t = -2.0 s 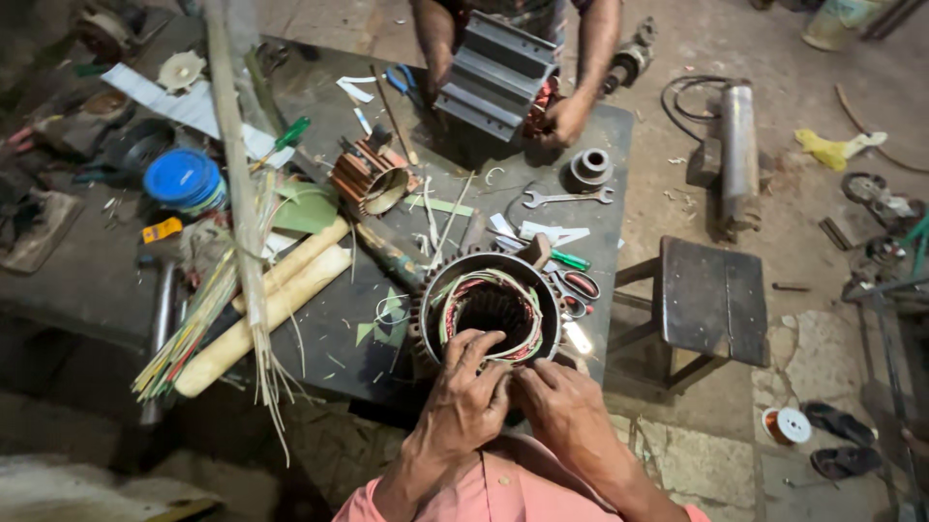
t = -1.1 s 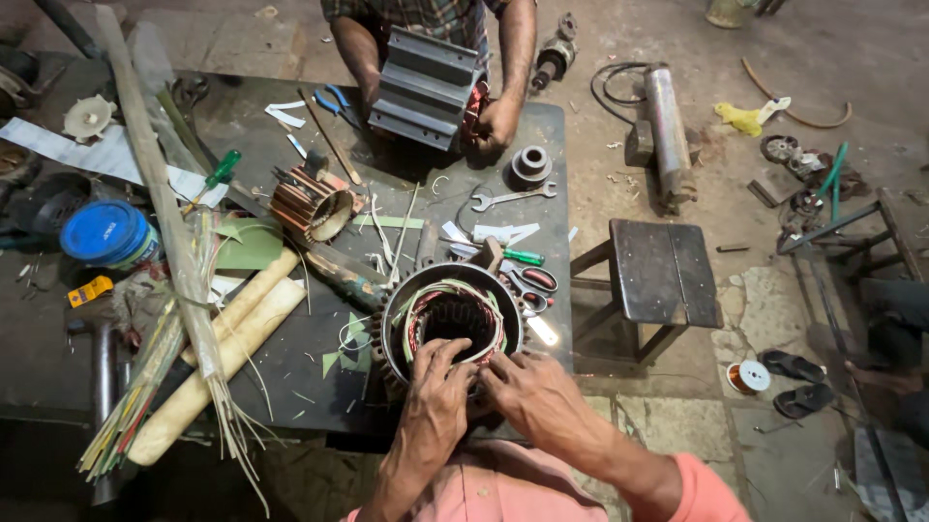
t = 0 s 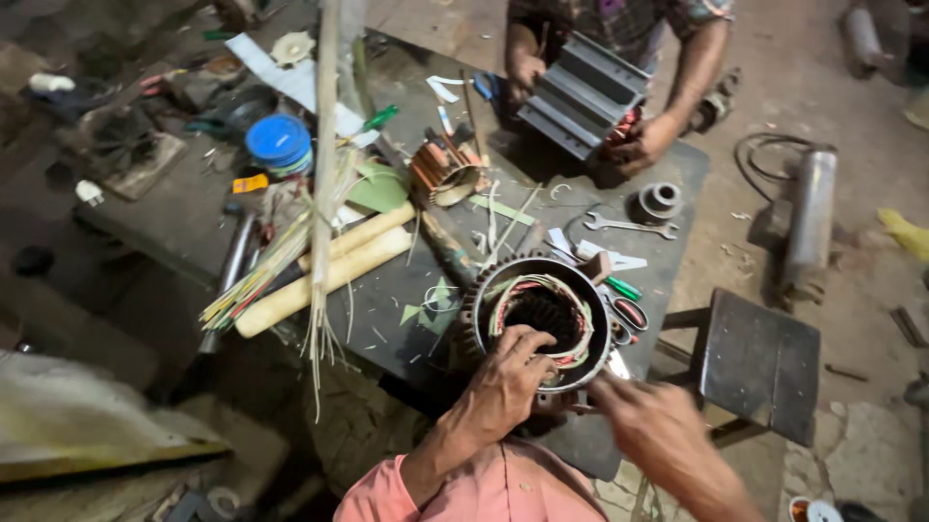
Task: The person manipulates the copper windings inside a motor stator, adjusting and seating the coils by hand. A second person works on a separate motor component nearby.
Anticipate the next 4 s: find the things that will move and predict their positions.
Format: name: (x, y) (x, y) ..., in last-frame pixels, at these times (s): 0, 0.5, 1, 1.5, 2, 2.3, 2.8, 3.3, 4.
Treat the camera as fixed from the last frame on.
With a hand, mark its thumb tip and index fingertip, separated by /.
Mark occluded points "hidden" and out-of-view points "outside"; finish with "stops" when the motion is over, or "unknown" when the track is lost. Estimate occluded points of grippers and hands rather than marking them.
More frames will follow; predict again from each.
left hand: (539, 375)/(548, 365) (541, 371)/(554, 366) (512, 353)/(517, 340) (515, 350)/(520, 338) (513, 341)/(518, 333) (509, 340)/(512, 332) (511, 339)/(512, 330) (495, 350)/(498, 341) (497, 368)/(491, 354)
right hand: (622, 414)/(595, 377) (644, 432)/(645, 397) (576, 392)/(577, 381) (569, 392)/(568, 372) (558, 381)/(572, 377) (557, 390)/(571, 387) (558, 389)/(570, 388) (578, 397)/(580, 380) (579, 403)/(583, 385)

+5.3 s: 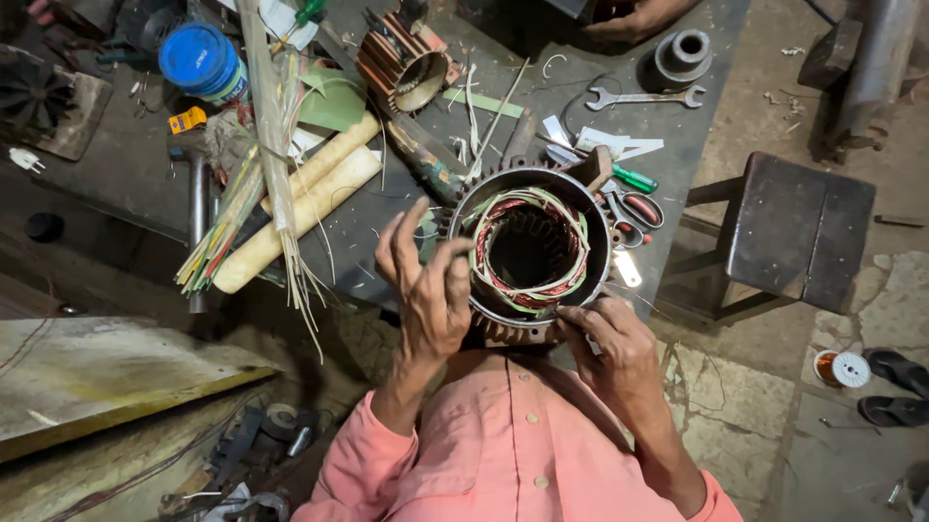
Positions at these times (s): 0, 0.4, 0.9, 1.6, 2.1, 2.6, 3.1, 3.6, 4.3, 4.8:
left hand: (462, 260)/(466, 240) (493, 213)/(491, 186) (558, 189)/(545, 177) (534, 179)/(533, 154) (537, 167)/(537, 154) (564, 159)/(571, 143) (434, 214)/(438, 189) (415, 293)/(412, 285) (405, 233)/(397, 203) (452, 296)/(444, 271)
right hand: (562, 324)/(564, 308) (564, 326)/(566, 312) (563, 327)/(568, 312) (568, 328)/(571, 314) (571, 335)/(570, 317) (572, 330)/(574, 316) (623, 283)/(623, 260) (636, 213)/(632, 179) (633, 293)/(637, 260) (627, 309)/(628, 282)

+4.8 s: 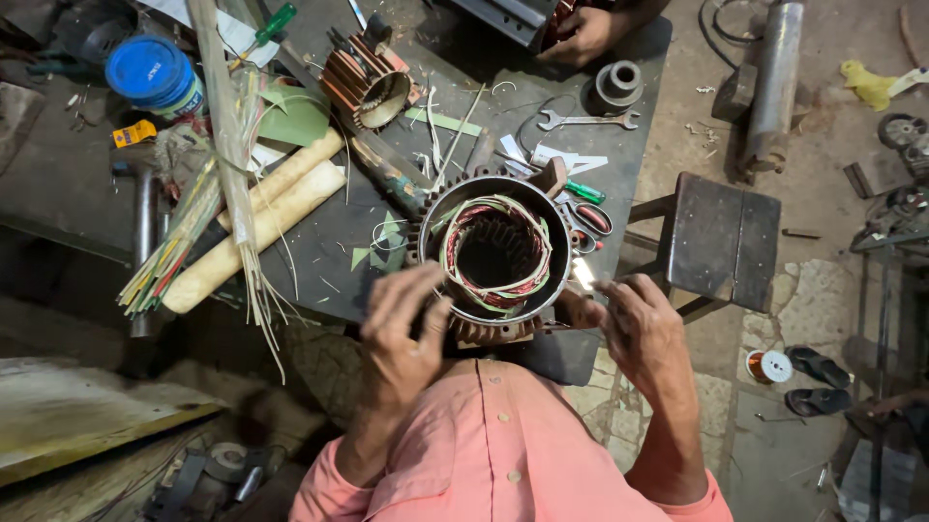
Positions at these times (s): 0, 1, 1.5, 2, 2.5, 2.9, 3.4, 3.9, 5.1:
left hand: (447, 295)/(437, 272) (495, 323)/(495, 298) (495, 322)/(497, 302) (496, 322)/(497, 304) (497, 320)/(499, 303) (496, 320)/(498, 305) (513, 334)/(510, 320) (514, 345)/(518, 326) (518, 340)/(516, 327)
right hand: (601, 310)/(600, 285) (575, 317)/(590, 279) (575, 311)/(590, 277) (576, 310)/(588, 277) (544, 317)/(543, 276) (535, 321)/(538, 278) (533, 324)/(543, 278) (536, 324)/(545, 285) (540, 334)/(535, 314)

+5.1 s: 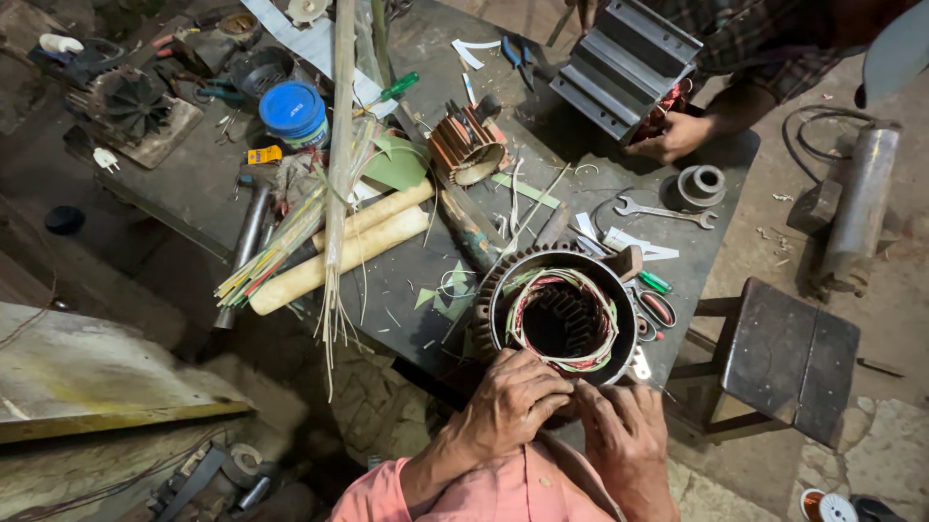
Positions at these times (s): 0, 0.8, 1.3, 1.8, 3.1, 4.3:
left hand: (565, 403)/(564, 390) (568, 400)/(570, 388) (575, 395)/(583, 377) (579, 391)/(579, 383) stops
right hand: (586, 402)/(585, 380) (622, 411)/(612, 393) (604, 420)/(593, 386) (639, 429)/(616, 400) (669, 424)/(656, 388) (604, 407)/(604, 390)

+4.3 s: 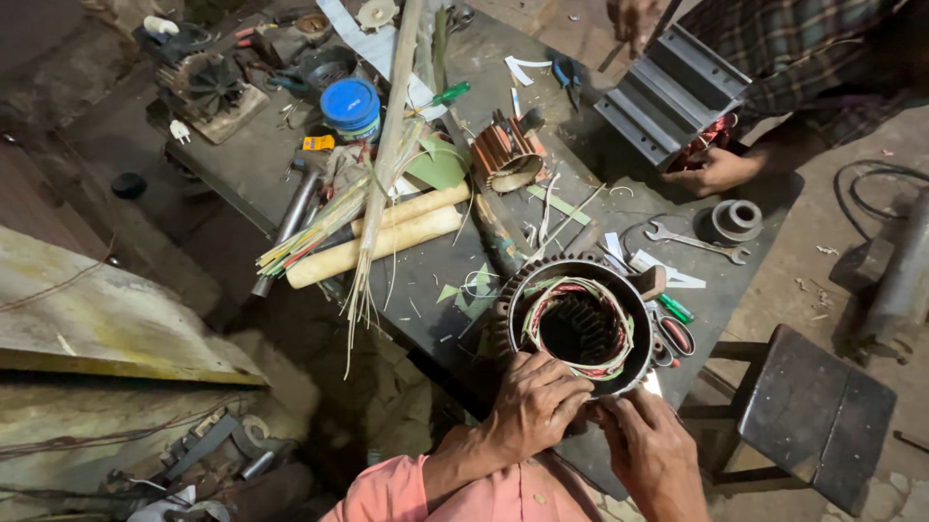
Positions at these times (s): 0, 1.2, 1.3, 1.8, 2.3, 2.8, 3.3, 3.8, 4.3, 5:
left hand: (584, 398)/(584, 387) (587, 400)/(586, 390) (586, 399)/(586, 390) (579, 399)/(583, 388) (579, 398)/(583, 387) (578, 400)/(580, 391) (584, 399)/(583, 389) (591, 400)/(590, 388) (575, 401)/(580, 386) (553, 394)/(562, 373)

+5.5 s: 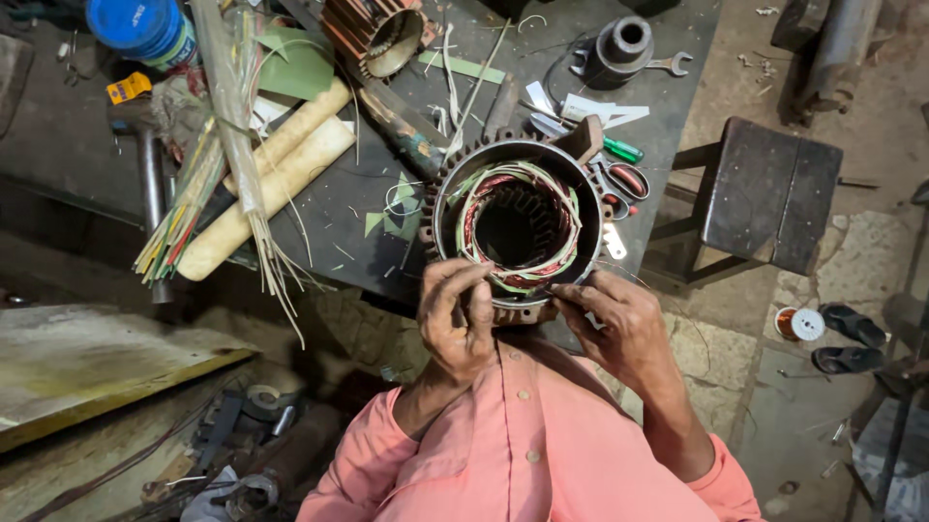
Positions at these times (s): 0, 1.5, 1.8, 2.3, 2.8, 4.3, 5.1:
round finned motor stator with copper windings: (517, 223) (530, 232) stops
left hand: (482, 284)/(483, 266) (466, 290)/(466, 246) (459, 269)/(463, 225) (482, 226)/(477, 178) (526, 266)/(530, 216) (511, 295)/(513, 270) (461, 284)/(467, 257)
right hand: (564, 304)/(559, 287) (553, 320)/(555, 303) (553, 321)/(557, 303) (554, 324)/(558, 307) (554, 327)/(559, 312) (628, 294)/(665, 234) (631, 284)/(649, 248)

